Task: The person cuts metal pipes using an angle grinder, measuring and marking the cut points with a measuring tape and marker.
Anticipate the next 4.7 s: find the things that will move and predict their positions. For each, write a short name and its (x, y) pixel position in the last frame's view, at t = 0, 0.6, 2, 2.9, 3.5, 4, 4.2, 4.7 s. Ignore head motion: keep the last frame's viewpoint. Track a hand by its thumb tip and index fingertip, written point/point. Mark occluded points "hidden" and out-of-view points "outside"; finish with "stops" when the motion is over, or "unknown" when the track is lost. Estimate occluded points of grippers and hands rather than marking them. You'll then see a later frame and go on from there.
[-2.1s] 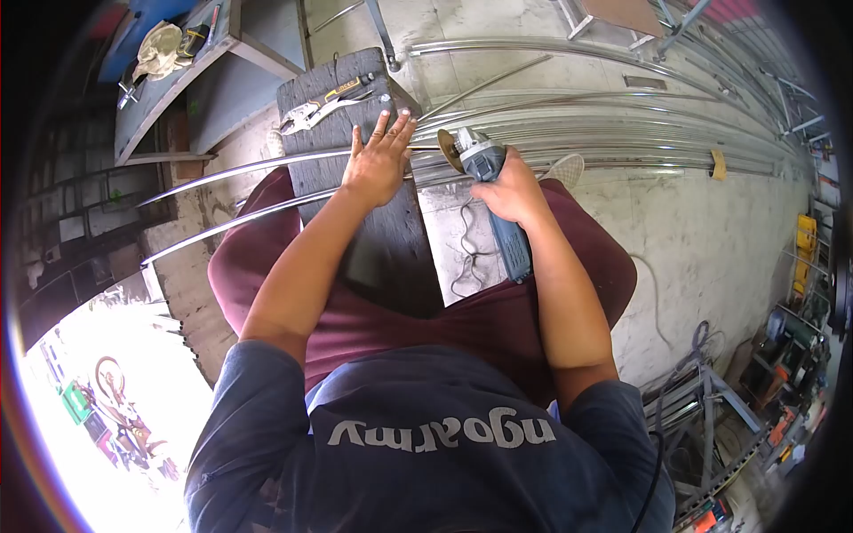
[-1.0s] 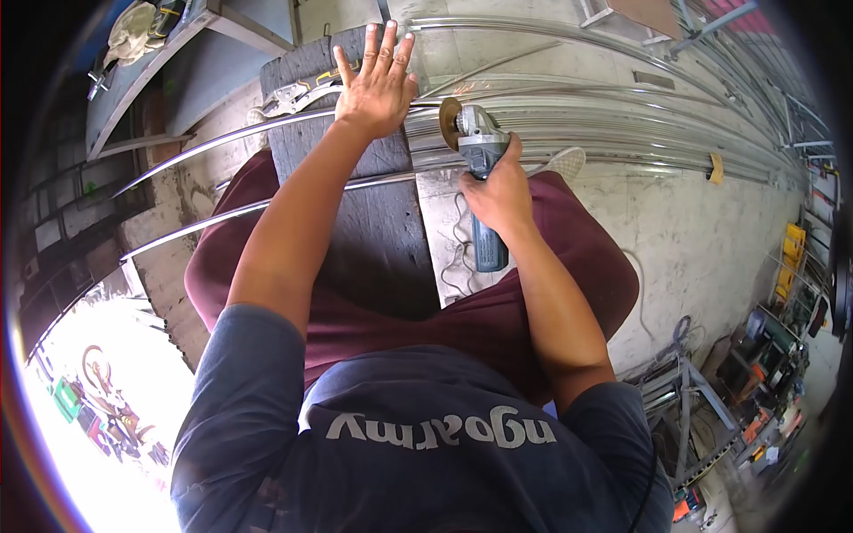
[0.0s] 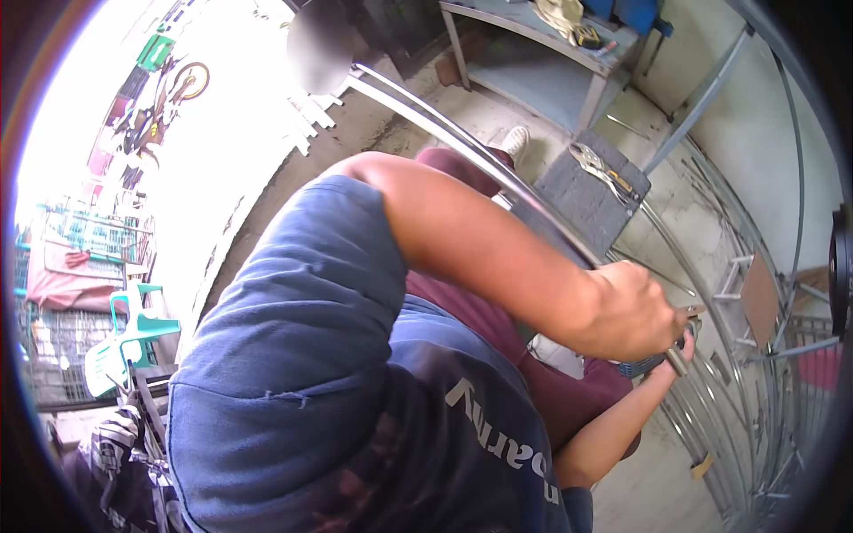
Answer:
blue angle grinder: (653, 357) (650, 328) (533, 251) (543, 245) (546, 256) stops
shiny steel pipe: (513, 184) (281, 179) hidden hidden hidden hidden hidden hidden
long shiny steel pipe: hidden hidden hidden hidden hidden (708, 301) (699, 282) (709, 338)
left hand: (643, 326)/(651, 313) (303, 212)/(304, 215) (333, 214)/(336, 215) (338, 207)/(335, 197) (598, 162)/(622, 148) (633, 208)/(649, 196) stops
right hand: (688, 330)/(678, 322) (668, 314)/(657, 305) (529, 267)/(538, 260) (536, 279)/(561, 268) (665, 330)/(665, 335) (620, 269)/(613, 272) (621, 257)/(613, 260) (630, 298)/(630, 294)

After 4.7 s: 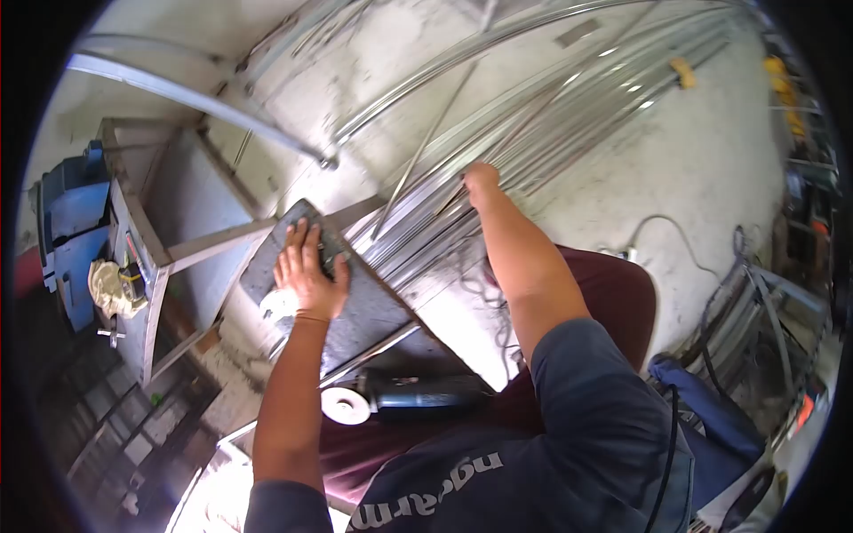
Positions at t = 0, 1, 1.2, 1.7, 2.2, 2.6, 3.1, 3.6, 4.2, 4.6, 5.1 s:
blue angle grinder: (403, 397) (391, 399) (391, 382) (405, 464) (433, 509) (435, 525) outside (421, 528) stops
long shiny steel pipe: (553, 96) outside outside outside outside outside outside outside outside outside outside
left hand: (337, 255)/(314, 223) (375, 466)/(376, 468) (378, 492)/(377, 492) outside/(422, 523) (432, 526)/(403, 505) outside/(482, 521) (432, 492)/(416, 469) (427, 496)/(412, 469) (426, 493)/(411, 468) (427, 497)/(408, 469) (423, 494)/(401, 472)
right hand: (464, 168)/(459, 166) (417, 413)/(388, 377) (418, 402)/(407, 367) (407, 484)/(387, 459) outside/(383, 496) outside/(382, 510) outside/(379, 517) outside/(379, 518) outside/(379, 520) outside/(378, 521) outside/(376, 517)

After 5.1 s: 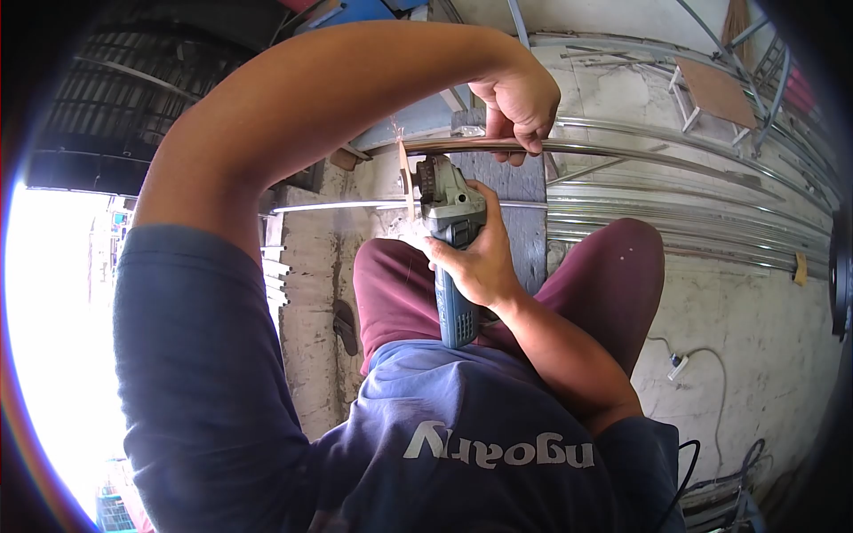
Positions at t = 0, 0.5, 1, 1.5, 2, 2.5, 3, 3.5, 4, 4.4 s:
blue angle grinder: (453, 247) (453, 245) (471, 228) (510, 256) (503, 278) (510, 275) (494, 230) stops
long shiny steel pipe: (633, 153) (633, 155) (658, 132) (557, 161) (467, 251) (428, 249) (430, 244) (416, 262) (443, 280) (422, 280)
left hand: (536, 156)/(527, 153) (531, 160)/(524, 151) (492, 99)/(487, 100) (480, 178)/(443, 160) (413, 240)/(390, 229) (392, 250)/(372, 242) (354, 262)/(342, 252) (274, 290)/(269, 299) (318, 294)/(313, 288) (325, 276)/(314, 263)
right hand: (429, 240)/(457, 188) (429, 242)/(455, 189) (460, 199)/(452, 208) (477, 238)/(480, 228) (444, 252)/(442, 212) (449, 242)/(452, 206) (423, 311)/(412, 297) (594, 232)/(606, 232) (532, 293)/(546, 279) (543, 296)/(560, 272)

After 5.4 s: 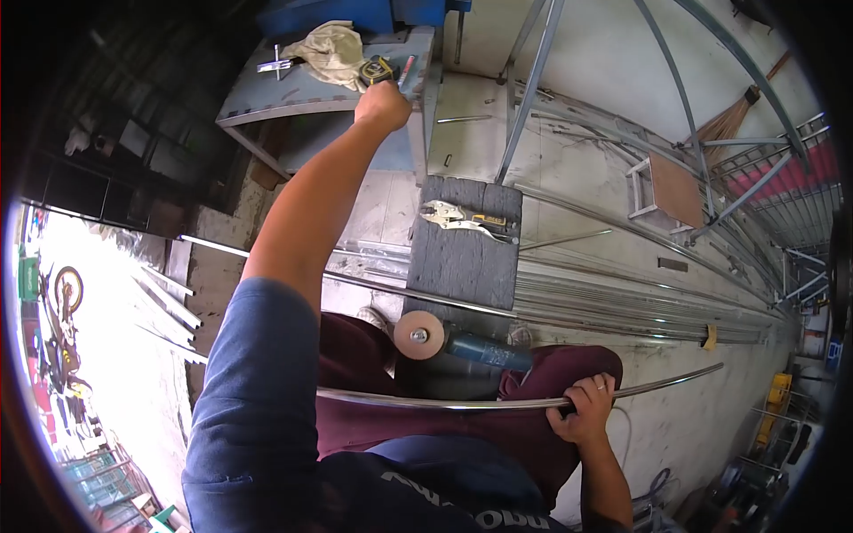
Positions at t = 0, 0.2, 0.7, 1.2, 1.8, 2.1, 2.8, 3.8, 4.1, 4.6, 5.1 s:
long shiny steel pipe: (440, 404) (444, 411) (436, 419) (432, 412) (435, 378) (413, 371) (385, 365) stops
black and yellow tape measure: (376, 71) (376, 71) (386, 73) (362, 136) (324, 289) (318, 391) (415, 478) (434, 506) (440, 510) (442, 491) (434, 495)
white marker pen: (405, 71) (409, 65) (399, 30) (357, 85) (272, 257) (274, 383) (399, 447) (514, 504) (511, 505) (518, 479) (527, 483)
left hand: (398, 98)/(395, 94) (405, 87)/(399, 87) (392, 34)/(376, 45) (401, 74)/(371, 54) (336, 300)/(309, 283) (340, 412)/(305, 375) (429, 499)/(397, 452) (440, 495)/(472, 479) (457, 493)/(471, 500) (457, 465)/(465, 474) (442, 466)/(458, 479)
right hand: (555, 406)/(569, 397) (560, 398)/(574, 387) (561, 390)/(576, 380) (560, 388)/(576, 379) (555, 409)/(566, 405) (542, 431)/(550, 429) (449, 484)/(471, 454) (529, 507)/(528, 494) (513, 507)/(508, 495) (518, 480)/(515, 462) (548, 477)/(545, 458)

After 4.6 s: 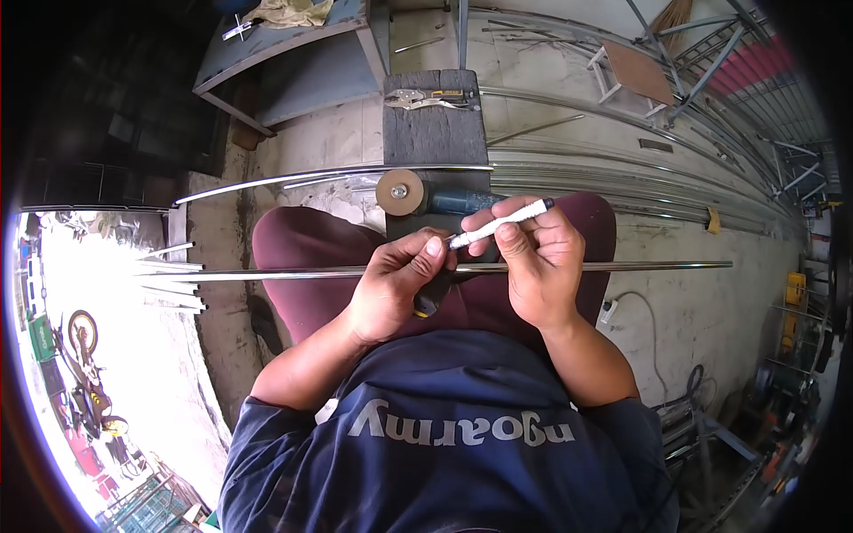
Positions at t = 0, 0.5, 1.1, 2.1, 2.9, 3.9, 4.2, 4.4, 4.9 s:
black and yellow tape measure: (429, 290) (417, 284) (431, 309) (400, 273) (382, 244) (488, 265) (453, 274) (444, 281) (513, 254)
white marker pen: (501, 223) (509, 211) (501, 221) (452, 242) (583, 235) (527, 238) (492, 279) (472, 286) (557, 248)
left hand: (435, 238)/(453, 266) (413, 229)/(441, 258) (447, 253)/(462, 290) (433, 260)/(431, 264) (373, 209)/(411, 194) (451, 315)/(455, 254) (430, 283)/(425, 228) (419, 282)/(413, 238) (224, 253)/(219, 240)
right hand: (501, 223)/(492, 207) (532, 204)/(521, 184) (506, 217)/(494, 204) (491, 237)/(471, 216) (530, 193)/(543, 152) (484, 300)/(492, 225) (426, 330)/(471, 256) (416, 326)/(454, 264) (542, 261)/(543, 224)

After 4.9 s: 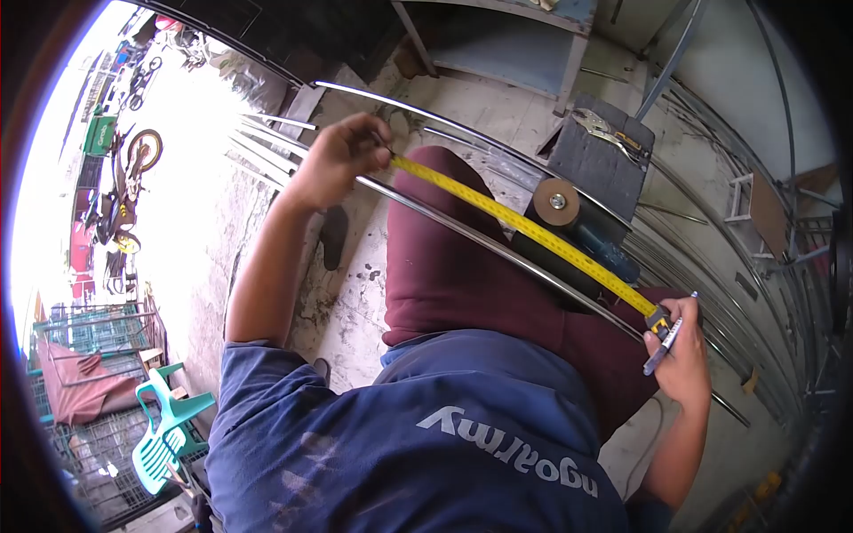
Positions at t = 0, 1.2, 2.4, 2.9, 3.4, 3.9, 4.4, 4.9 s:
black and yellow tape measure: (660, 324) (629, 330) (659, 338) (671, 346) (653, 335) (654, 323) stops
white marker pen: (670, 334) (632, 345) (661, 352) (670, 360) (660, 343) (657, 337) stops
left hand: (389, 156)/(389, 142) (322, 127)/(326, 149) (317, 132)/(319, 147) (342, 128)/(334, 152) (339, 133)/(323, 156) (333, 135)/(317, 156) (328, 138)/(311, 149) (328, 139)/(293, 140)
right hand: (653, 337)/(673, 310) (623, 319)/(646, 322) (655, 324)/(673, 329) (663, 340)/(680, 337) (647, 326)/(666, 325) (648, 315)/(667, 316) (649, 309)/(668, 310) (649, 307)/(669, 308)

